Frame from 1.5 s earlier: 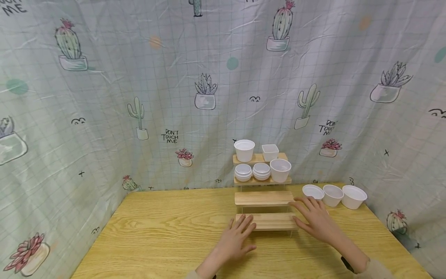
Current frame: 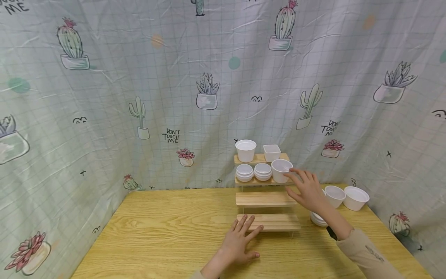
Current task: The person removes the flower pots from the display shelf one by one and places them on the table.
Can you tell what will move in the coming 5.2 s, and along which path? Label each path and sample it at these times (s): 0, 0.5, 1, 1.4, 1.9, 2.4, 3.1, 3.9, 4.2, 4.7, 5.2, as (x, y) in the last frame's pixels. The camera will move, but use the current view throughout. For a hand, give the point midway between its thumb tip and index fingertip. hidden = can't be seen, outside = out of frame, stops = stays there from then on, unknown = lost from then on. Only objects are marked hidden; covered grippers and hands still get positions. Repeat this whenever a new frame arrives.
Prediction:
white tapered round flower pot: (282, 170) (282, 170) (282, 170) (281, 169) (281, 169) (282, 170) (286, 173) (290, 178) (293, 182) (298, 188) (305, 193)
right hand: (283, 181) (280, 174) (274, 171) (272, 169) (270, 170) (272, 170) (276, 173) (281, 178) (282, 181) (286, 188) (293, 194)

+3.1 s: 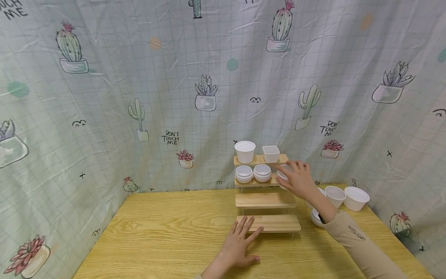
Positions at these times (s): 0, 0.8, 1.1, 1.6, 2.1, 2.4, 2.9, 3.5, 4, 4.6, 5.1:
white tapered round flower pot: (285, 174) (289, 179) (292, 182) (297, 188) (304, 194) (308, 197) (315, 201) (326, 205) (334, 207) (342, 208) (344, 211)
right hand: (275, 174) (280, 179) (281, 182) (286, 189) (292, 195) (297, 197) (303, 201) (315, 205) (322, 207) (331, 208) (333, 208)

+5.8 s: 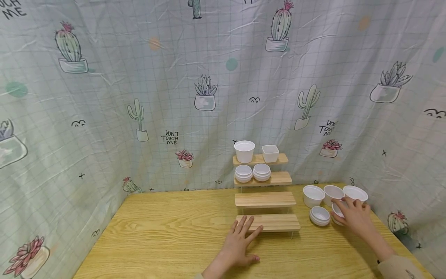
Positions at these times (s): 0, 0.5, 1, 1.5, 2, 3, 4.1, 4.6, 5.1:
right hand: (331, 208) (331, 208) (331, 208) (330, 207) (330, 204) (309, 200) (285, 197) (273, 190) (266, 185)

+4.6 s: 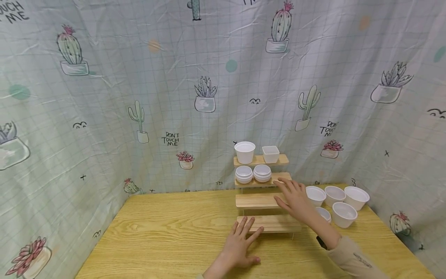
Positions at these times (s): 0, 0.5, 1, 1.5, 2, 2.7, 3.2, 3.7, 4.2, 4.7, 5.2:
squat white rounded flower pot: (262, 173) (262, 173) (262, 173) (262, 173) (261, 173) (262, 173) (265, 177) (269, 180) (275, 184) (285, 193) (293, 199)
right hand: (273, 191) (266, 186) (259, 180) (255, 176) (254, 174) (254, 174) (257, 177) (260, 181) (266, 187) (276, 194) (285, 200)

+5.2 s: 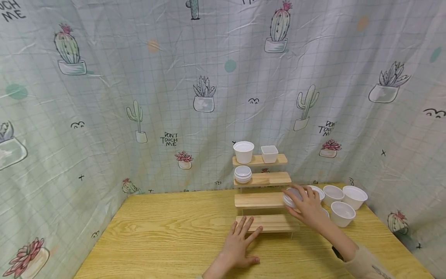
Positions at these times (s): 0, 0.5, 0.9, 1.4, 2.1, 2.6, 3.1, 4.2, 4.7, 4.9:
squat white rounded flower pot: (292, 198) (304, 203) (315, 207) (333, 209) (352, 210) (362, 212) (365, 214) (363, 218) stops
right hand: (283, 199) (295, 205) (307, 208) (324, 210) (341, 211) (352, 212) (358, 216) stops

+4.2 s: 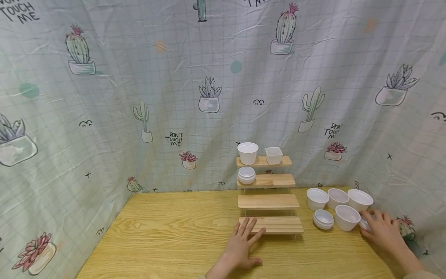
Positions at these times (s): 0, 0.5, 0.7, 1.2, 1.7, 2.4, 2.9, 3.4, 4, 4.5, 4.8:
right hand: (362, 222) (361, 222) (361, 222) (362, 221) (358, 221) (330, 211) (311, 206) (292, 203) (273, 196) (259, 189) (252, 185)

